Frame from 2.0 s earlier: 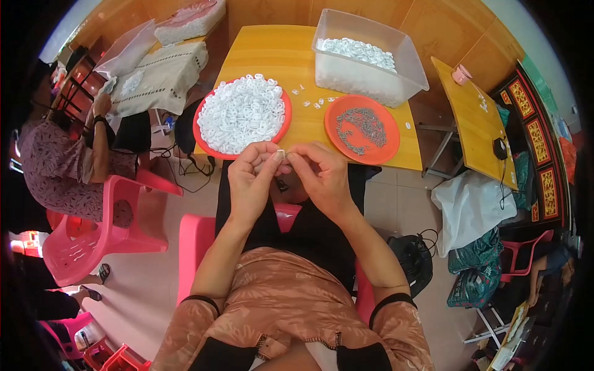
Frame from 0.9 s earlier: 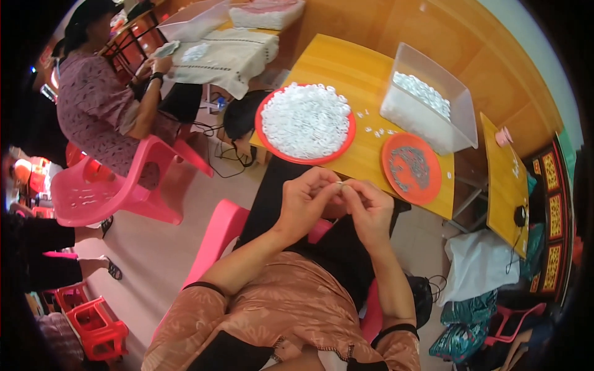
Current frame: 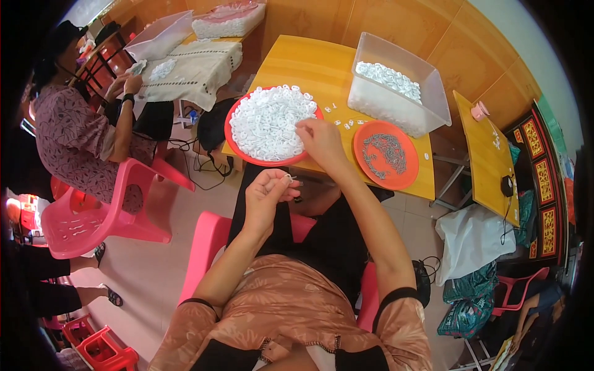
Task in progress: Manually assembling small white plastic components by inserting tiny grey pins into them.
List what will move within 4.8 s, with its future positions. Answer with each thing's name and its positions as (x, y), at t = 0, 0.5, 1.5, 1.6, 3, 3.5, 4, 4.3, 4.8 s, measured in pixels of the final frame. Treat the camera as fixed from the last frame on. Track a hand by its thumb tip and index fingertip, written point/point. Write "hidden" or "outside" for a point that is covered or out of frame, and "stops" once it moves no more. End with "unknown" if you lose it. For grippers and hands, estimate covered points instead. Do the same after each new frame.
small white plastic insert: (288, 177) (281, 175) (268, 173) (272, 175) (285, 181) hidden hidden hidden hidden
white oval plastic housing: hidden hidden (273, 167) (277, 167) (290, 176) (289, 182) (291, 189) (287, 180) (290, 186)
left hand: (288, 177)/(289, 176) (279, 173)/(280, 172) (262, 169)/(268, 165) (263, 172)/(270, 168) (280, 180)/(278, 177) (283, 186)/(280, 182) (293, 195)/(305, 181) (289, 184)/(301, 173) (289, 187)/(301, 176)
right hand: (301, 129)/(302, 126) (294, 124)/(291, 122) (284, 166)/(275, 153) (286, 170)/(277, 155) (297, 178)/(292, 166) (300, 185)/(294, 170) (304, 190)/(318, 176) (304, 180)/(310, 173) (301, 184)/(293, 191)

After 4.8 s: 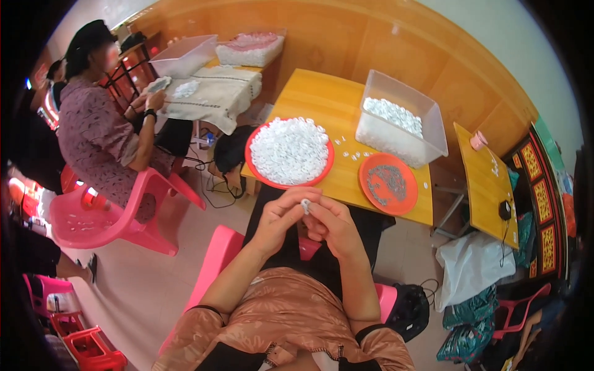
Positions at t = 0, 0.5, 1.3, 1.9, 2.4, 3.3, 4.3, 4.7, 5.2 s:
white oval plastic housing: (305, 205) (313, 216) (334, 220) (302, 220) (295, 206) hidden hidden hidden hidden
left hand: (304, 206)/(315, 197) (311, 216)/(324, 207) (326, 218)/(343, 213) (297, 218)/(319, 214) (289, 201)/(309, 195) (327, 158)/(333, 159) (343, 152)/(341, 153) (342, 156)/(341, 154) (344, 160)/(345, 157)
right hand: (315, 204)/(308, 209) (311, 224)/(312, 215) (327, 225)/(330, 209) (299, 226)/(311, 224) (297, 216)/(303, 212) (433, 359)/(420, 358) (477, 331)/(475, 359) (401, 185)/(401, 186) (379, 191)/(383, 191)

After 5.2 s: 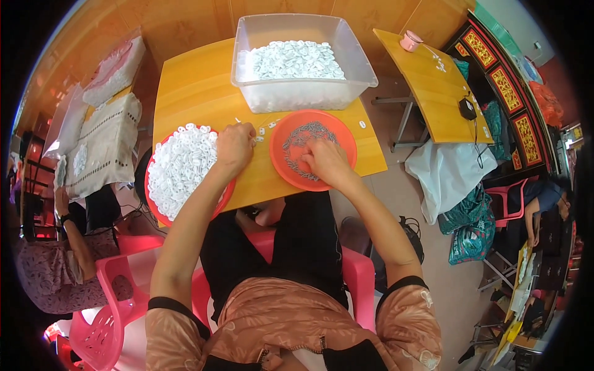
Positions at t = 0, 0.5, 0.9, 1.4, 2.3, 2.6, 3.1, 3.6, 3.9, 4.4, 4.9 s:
small white plastic insert: hidden hidden hidden (260, 168) (260, 194) (262, 192) (258, 190) (266, 184) (263, 184) stops
tiny grey metal pin: hidden hidden hidden hidden hidden hidden hidden hidden (273, 179) (264, 185) (264, 187)
left hand: (253, 141)/(252, 137) (254, 144)/(253, 141) (253, 145)/(257, 139) (261, 169)/(258, 157) (264, 200)/(266, 193) (267, 198)/(268, 192) (262, 194)/(263, 188) (267, 187)/(270, 181) (263, 187)/(267, 180) (258, 190)/(262, 182) (256, 189)/(261, 184)
right hand: (307, 157)/(312, 155) (316, 157)/(319, 156) (306, 157)/(309, 156) (297, 156)/(300, 156) (305, 162)/(307, 160) (312, 153)/(318, 153) (312, 152)/(317, 151) (313, 157)/(313, 159) (284, 184)/(281, 179) (275, 186)/(268, 170) (275, 189)/(267, 172)

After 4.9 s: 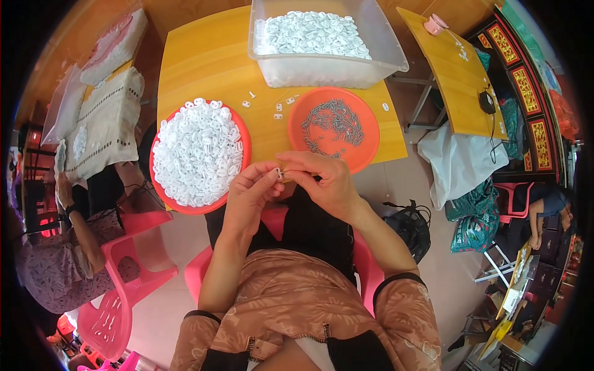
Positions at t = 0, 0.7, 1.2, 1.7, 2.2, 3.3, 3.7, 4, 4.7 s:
small white plastic insert: (279, 173) (278, 172) (267, 169) (265, 173) (252, 185) (210, 181) (210, 185) (212, 185) (220, 193)
tiny grey metal pin: (283, 172) (282, 172) (270, 168) (268, 173) hidden hidden hidden hidden hidden
white oval plastic housing: hidden hidden hidden hidden hidden (217, 162) (215, 171) (215, 174) (225, 188)
left hand: (274, 172)/(279, 166) (277, 173)/(278, 167) (266, 171)/(266, 163) (266, 177)/(265, 168) (252, 188)/(253, 180) (212, 184)/(210, 176) (211, 188)/(208, 179) (213, 188)/(210, 180) (224, 196)/(215, 183)
right hand: (295, 173)/(287, 155) (294, 171)/(285, 154) (291, 166)/(287, 153) (280, 172)/(281, 170) (263, 184)/(264, 181) (224, 161)/(219, 156) (224, 170)/(218, 164) (226, 172)/(218, 165) (234, 186)/(232, 177)

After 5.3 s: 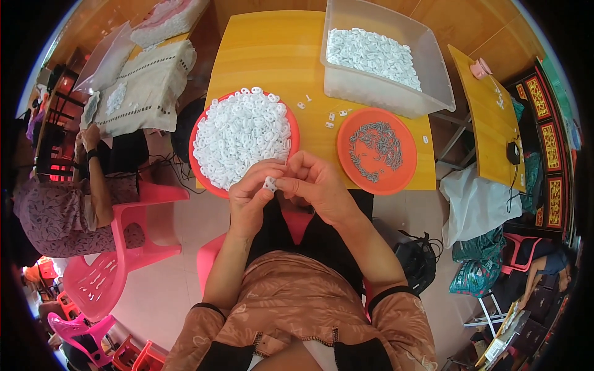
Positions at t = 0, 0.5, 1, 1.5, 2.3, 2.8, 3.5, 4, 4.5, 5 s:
left hand: (277, 195)/(284, 174) (272, 186)/(279, 171) (264, 184)/(278, 170) (269, 186)/(286, 172) (245, 186)/(268, 166) (180, 349)/outside (423, 295)/(428, 301) (333, 127)/(327, 126) (329, 125)/(326, 124) (327, 125)/(325, 121)
right hand: (284, 179)/(298, 176) (280, 179)/(273, 185) (276, 194)/(286, 183) (280, 197)/(285, 181) (320, 145)/(314, 142) (357, 136)/(351, 119) (405, 130)/(396, 120) (398, 132)/(392, 128) (371, 155)/(374, 154) (368, 148)/(372, 149)

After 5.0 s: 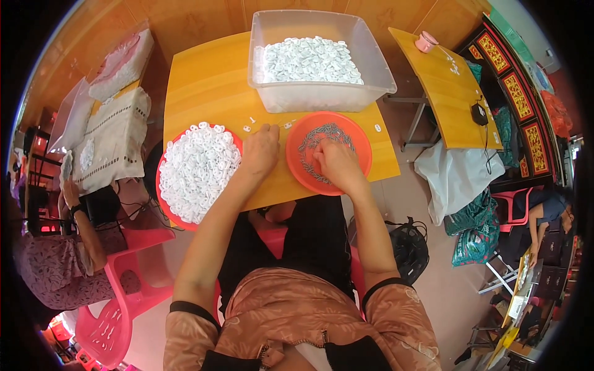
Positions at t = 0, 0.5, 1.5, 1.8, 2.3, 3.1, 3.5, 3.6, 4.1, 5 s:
small white plastic insert: hidden hidden (295, 165) (294, 167) (284, 164) (271, 161) (273, 162) (273, 162) (260, 169) (243, 195)
tiny grey metal pin: hidden hidden hidden hidden (288, 154) (276, 161) (277, 163) (277, 164) (266, 169) hidden
left hand: (278, 141)/(275, 138) (306, 153)/(307, 149) (299, 153)/(301, 154) (294, 155)/(296, 156) (281, 157)/(284, 153) (271, 164)/(268, 153) (272, 167)/(271, 157) (272, 167)/(271, 157) (259, 172)/(258, 163) (244, 198)/(245, 190)
right hand: (321, 154)/(326, 153) (314, 154)/(312, 159) (307, 152)/(305, 155) (317, 150)/(318, 147) (301, 156)/(300, 150) (288, 165)/(287, 160) (287, 166)/(287, 162) (287, 167)/(287, 162) (277, 171)/(275, 164) (253, 195)/(251, 193)

